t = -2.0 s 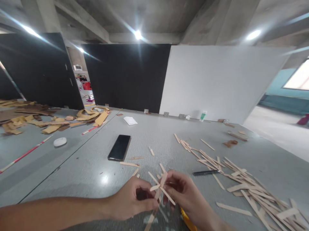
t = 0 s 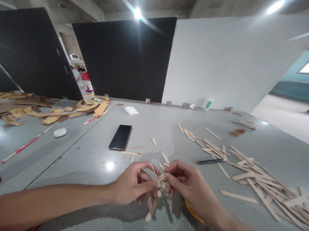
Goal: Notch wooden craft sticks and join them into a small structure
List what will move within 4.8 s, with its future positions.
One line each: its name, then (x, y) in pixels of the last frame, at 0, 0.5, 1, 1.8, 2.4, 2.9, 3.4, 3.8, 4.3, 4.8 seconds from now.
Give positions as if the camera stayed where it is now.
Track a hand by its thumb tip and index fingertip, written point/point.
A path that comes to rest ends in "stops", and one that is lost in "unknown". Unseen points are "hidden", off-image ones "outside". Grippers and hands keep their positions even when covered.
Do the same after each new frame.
crossed craft stick structure: (159, 180) (161, 173) (159, 178) (159, 181) (160, 183) (160, 182) stops
left hand: (161, 181)/(158, 177) (155, 177)/(156, 173) (150, 181)/(157, 175) (152, 181)/(155, 182) (153, 182)/(151, 191) (155, 181)/(158, 181) (155, 180)/(157, 183) (157, 187)/(158, 185) (161, 202)/(157, 181) (158, 222)/(162, 169)
right hand: (160, 172)/(165, 177) (164, 168)/(168, 173) (162, 178)/(168, 186) (165, 178)/(165, 190) (166, 178)/(170, 194) (163, 175)/(168, 190) (161, 174)/(167, 189) (162, 172)/(167, 187) (163, 173)/(166, 186) (163, 175)/(165, 186)

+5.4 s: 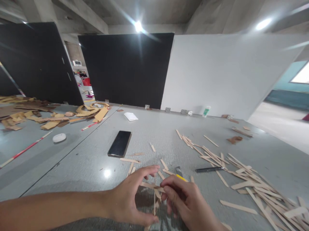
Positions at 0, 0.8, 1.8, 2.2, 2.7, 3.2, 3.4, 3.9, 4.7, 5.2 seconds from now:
crossed craft stick structure: (155, 188) (167, 138) (165, 136) stops
yellow utility knife: (181, 176) (181, 176) (181, 176) (181, 176) (187, 206) (215, 196) (207, 209) (203, 224) (211, 223) (202, 220)
wooden craft stick: (148, 228) (148, 228) (148, 228) (148, 228) (148, 228) (147, 219) (148, 217) (151, 215) (159, 212) (160, 207)
left hand: (154, 226)/(156, 169) (156, 197)/(150, 155) (155, 198)/(154, 158) (154, 197)/(157, 166) (147, 188)/(158, 177) (155, 226)/(165, 206) (159, 223)/(163, 203) outside/(159, 207) outside/(165, 220) outside/(173, 219)
right hand: (161, 185)/(160, 193) (169, 141)/(169, 138) unknown

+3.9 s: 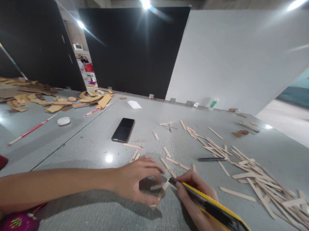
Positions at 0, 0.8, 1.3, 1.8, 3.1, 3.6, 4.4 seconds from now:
yellow utility knife: (210, 206) (218, 205) (207, 200) (202, 198) (202, 208) (197, 202) (196, 200)
wooden craft stick: (160, 194) (166, 192) (167, 190) (166, 190) (166, 193) (165, 190) (164, 189)
left hand: (159, 210)/(162, 189) (155, 215)/(166, 200) outside/(175, 199) (156, 230)/(175, 199) (159, 224)/(176, 200) (160, 228)/(179, 202) (162, 229)/(179, 202)
right hand: (177, 182)/(179, 189) (182, 180)/(182, 188) (175, 180)/(174, 188) (173, 179)/(172, 186) (172, 176)/(177, 194) (169, 175)/(173, 191) (169, 174)/(172, 190)

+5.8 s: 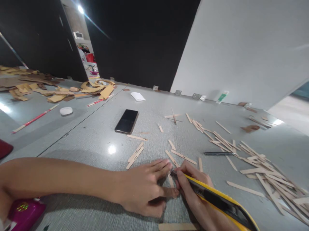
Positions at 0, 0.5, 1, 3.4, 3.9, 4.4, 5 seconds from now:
yellow utility knife: (216, 199) (216, 199) (217, 197) (213, 196) (213, 202) (216, 198) (220, 193)
wooden craft stick: (171, 182) (172, 182) (172, 182) (162, 186) (162, 187) (160, 178) (164, 177)
left hand: (164, 207)/(180, 191) (164, 208)/(180, 192) (164, 208)/(180, 192) (168, 209)/(172, 186) (168, 208)/(173, 186) (168, 187)/(177, 165) (156, 191)/(172, 186)
right hand: (180, 169)/(183, 185) (177, 168)/(179, 184) (181, 169)/(182, 186) (170, 177)/(171, 186) (169, 178)/(174, 194) unknown

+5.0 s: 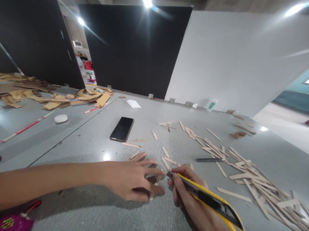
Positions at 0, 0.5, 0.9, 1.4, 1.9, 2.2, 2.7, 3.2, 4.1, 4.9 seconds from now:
yellow utility knife: (207, 199) (211, 200) (207, 198) (205, 197) (203, 198) (203, 198) (202, 199) (201, 202) (204, 199) (188, 210)
wooden craft stick: (156, 185) (165, 188) (166, 188) (166, 189) (166, 189) (166, 188) (166, 188) (165, 188) (164, 192) (164, 192)
left hand: (149, 199)/(164, 193) (153, 211)/(168, 193) outside/(175, 202) outside/(175, 201) (158, 228)/(175, 200) (158, 228)/(175, 201) (156, 223)/(174, 200) (156, 222)/(175, 200) (155, 228)/(174, 201) (156, 228)/(174, 201)
right hand: (172, 171)/(172, 178) (172, 172)/(173, 183) (172, 175)/(173, 188) (172, 175)/(171, 186) (170, 175)/(169, 185) (169, 174)/(169, 186) (170, 174)/(171, 186) (168, 176)/(171, 189) (180, 198)/(165, 182) (173, 188)/(172, 188)

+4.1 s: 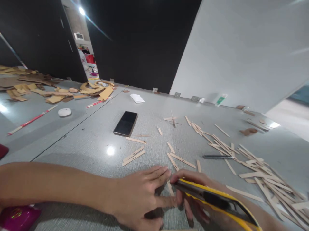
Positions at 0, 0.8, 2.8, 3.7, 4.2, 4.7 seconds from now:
yellow utility knife: (216, 200) (196, 208) (173, 184) (205, 214) (193, 188) (170, 174)
left hand: (161, 225)/(181, 199) (162, 225)/(181, 198) (160, 225)/(180, 201) (160, 226)/(181, 201) (155, 222)/(179, 203) (160, 223)/(179, 202)
right hand: (189, 197)/(172, 179) (180, 185)/(179, 185) (183, 192)/(171, 192) (176, 184)/(180, 188) (194, 185)/(182, 180) (178, 186)/(170, 191)

